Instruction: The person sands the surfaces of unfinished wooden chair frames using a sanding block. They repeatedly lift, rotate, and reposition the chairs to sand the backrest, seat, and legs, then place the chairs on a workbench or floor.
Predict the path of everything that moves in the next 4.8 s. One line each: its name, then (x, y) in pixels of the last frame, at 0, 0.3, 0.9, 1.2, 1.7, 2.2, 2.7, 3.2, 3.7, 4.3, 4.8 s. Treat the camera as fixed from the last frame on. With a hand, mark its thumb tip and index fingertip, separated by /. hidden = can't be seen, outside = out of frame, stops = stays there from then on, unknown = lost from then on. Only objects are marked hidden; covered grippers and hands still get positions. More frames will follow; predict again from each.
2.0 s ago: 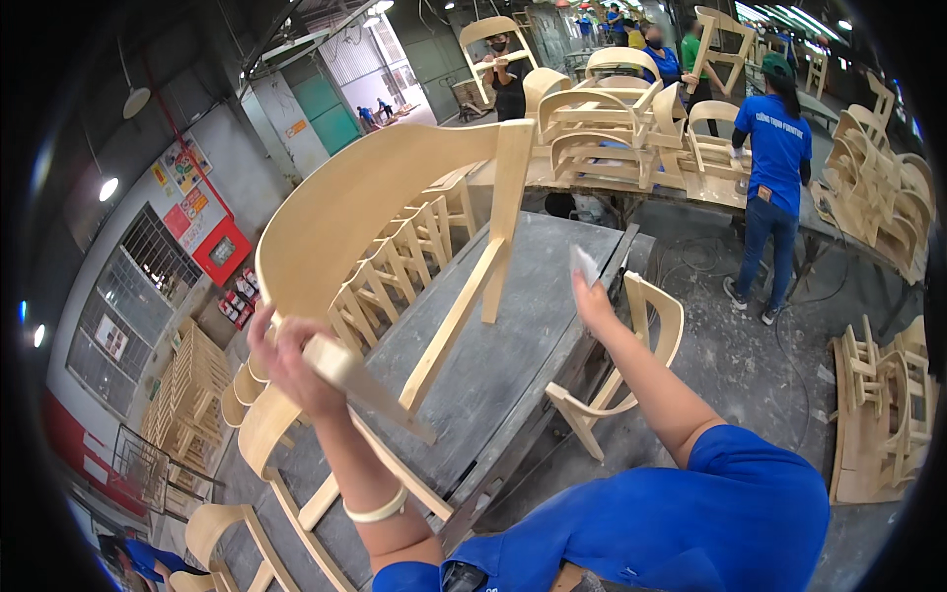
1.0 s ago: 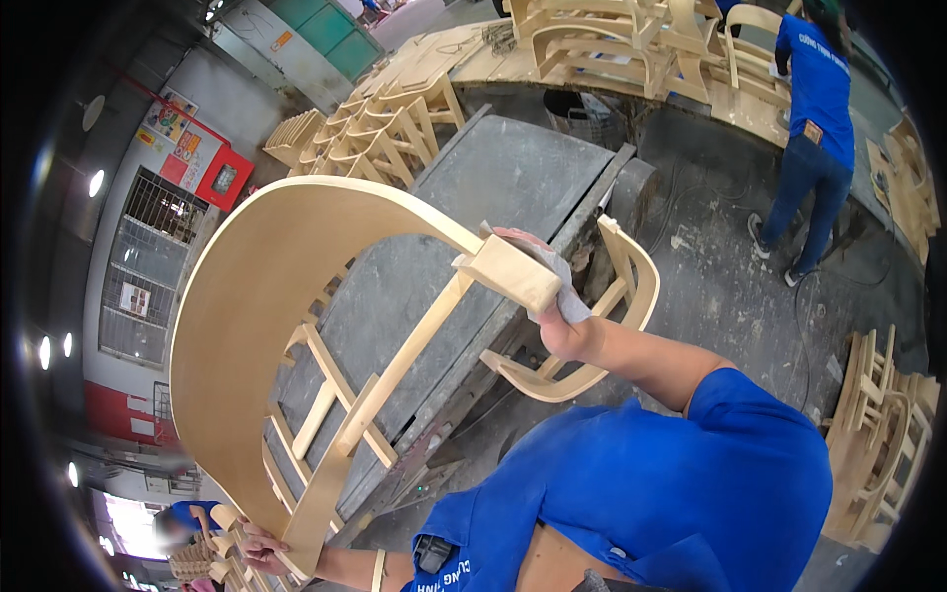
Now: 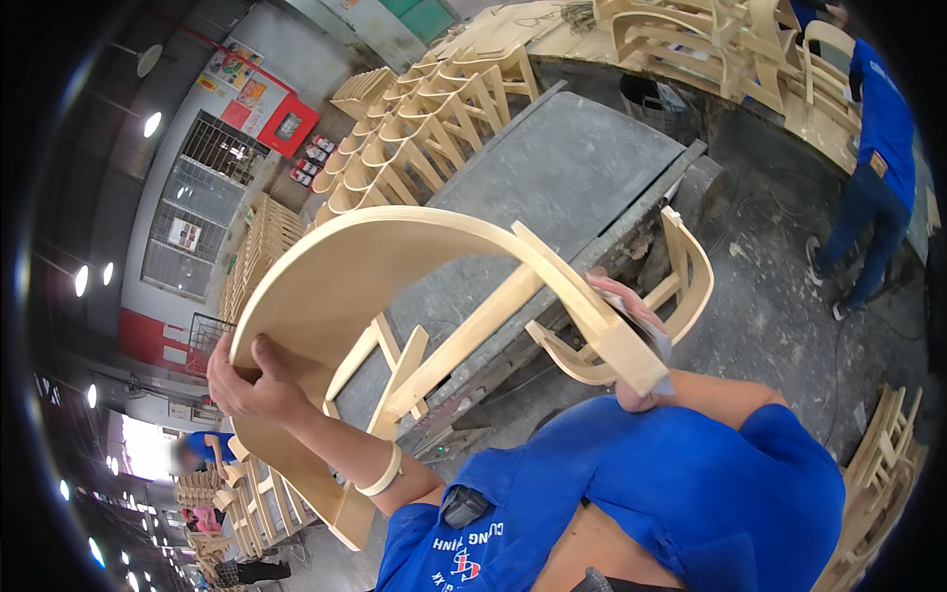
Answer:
wooden chair frame with curved backrest: (348, 296) (353, 302) (335, 202) (335, 181) (339, 165) (346, 148) (334, 162) (332, 157) (344, 145) (349, 139) (338, 155)
grey sandpaper sheet: (639, 329) (661, 327) (668, 243) (617, 173) (609, 145) (562, 111) (558, 101) (563, 106) (600, 103) (587, 93) (569, 99)
left hand: (255, 331)/(227, 336) (277, 301)/(248, 316) (249, 212)/(220, 230) (254, 192)/(227, 215) (253, 173)/(229, 196) (261, 164)/(233, 182) (265, 157)/(241, 174) (266, 155)/(242, 174) (266, 149)/(244, 170) (271, 142)/(246, 162) (284, 132)/(251, 153)
right hand: (623, 342)/(604, 286) (664, 307)/(621, 275) (625, 284)/(626, 191) (558, 254)/(517, 195) (542, 224)/(509, 168) (516, 187)/(482, 129) (536, 173)/(509, 120) (540, 179)/(500, 117) (574, 151)/(537, 105) (590, 130)/(550, 87) (565, 119)/(526, 87)

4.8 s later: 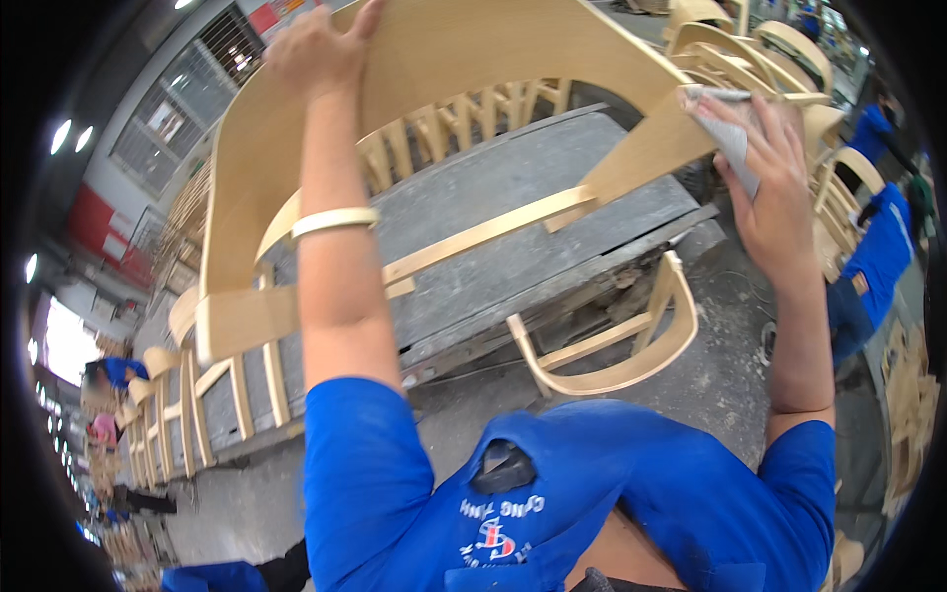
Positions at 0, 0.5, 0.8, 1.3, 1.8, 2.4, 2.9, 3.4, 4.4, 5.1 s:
wooden chair frame with curved backrest: (422, 67) (415, 72) (413, 84) (408, 57) (423, 45) (421, 62) (516, 72) (570, 36) (623, 36) (661, 41)
grey sandpaper sheet: (728, 136) (726, 116) (765, 242) (658, 105) (648, 94) (714, 113) (642, 206) (696, 367) (786, 397) (788, 262)
left hand: (383, 13)/(327, 20) (397, 1)/(345, 16) (398, 2)/(345, 15) (356, 37)/outside (280, 279)/(251, 261) (360, 344)/(311, 268) (567, 87)/outside outside outside outside
right hand: (715, 148)/(699, 106) (734, 132)/(728, 98) (790, 246)/(785, 215) (679, 95)/(676, 86) (663, 91)/(663, 84) (738, 103)/(730, 97) (690, 190)/(651, 165) (730, 352)/(715, 334) (796, 393)/(791, 372) (796, 260)/(784, 249)

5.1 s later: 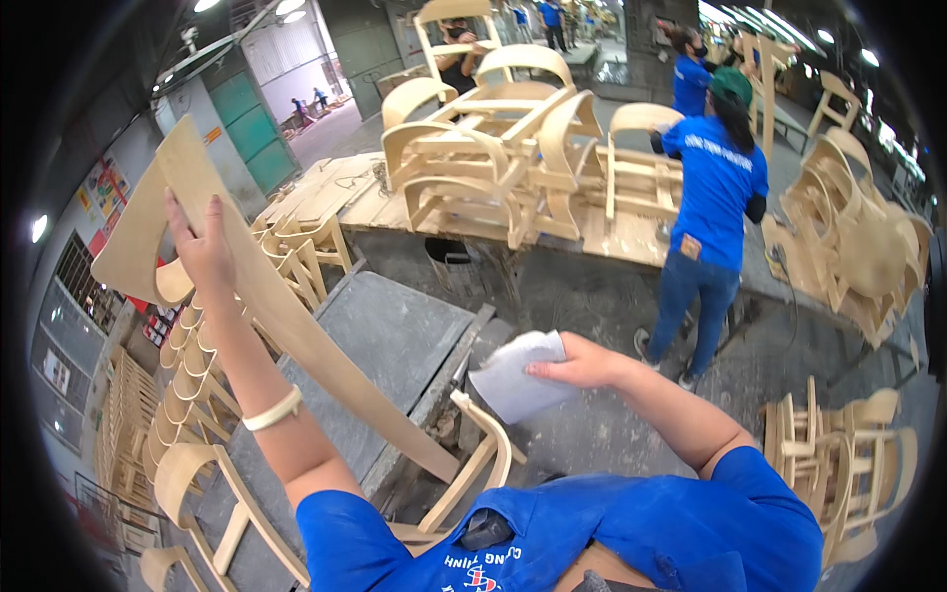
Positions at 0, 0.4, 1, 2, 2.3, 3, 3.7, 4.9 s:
wooden chair frame with curved backrest: (252, 281) (246, 195) (368, 197) (484, 137) (535, 74) (579, 45) (544, 49) (537, 54)
grey sandpaper sheet: (521, 377) (343, 100) (245, 210) (530, 168) (590, 127) (603, 79) (587, 71) (531, 75)
left hand: (213, 194)/(171, 188) (277, 185)/(228, 171) (340, 266)/(318, 247) (387, 308)/(398, 306) (375, 206)/(373, 208) (455, 77)/(447, 86) (526, 83)/(518, 93) (497, 106)/(491, 115)
right hand: (526, 373)/(513, 363) (346, 35)/(345, 50) (218, 204)/(246, 171) (549, 173)/(536, 170) (595, 140)/(590, 121) (613, 78)/(612, 73) (594, 66)/(597, 68) (535, 74)/(536, 74)

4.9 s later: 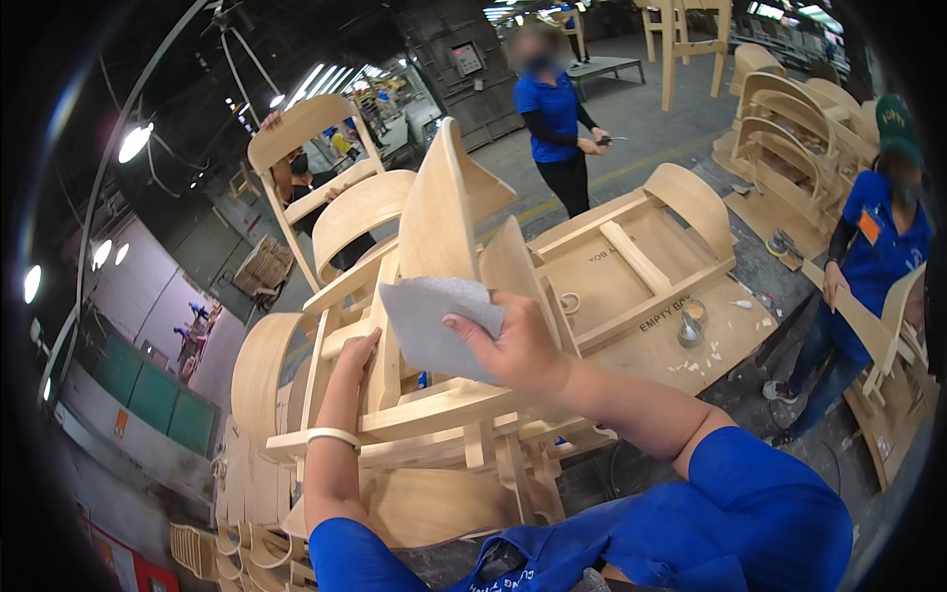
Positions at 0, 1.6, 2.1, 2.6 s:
wooden chair frame with curved backrest: (422, 266) (850, 268) (850, 268) hidden
grey sandpaper sheet: (440, 326) (786, 542) (771, 574) outside
right hand: (450, 320)/(445, 307) (763, 550)/(772, 548) (773, 570)/(775, 578) outside

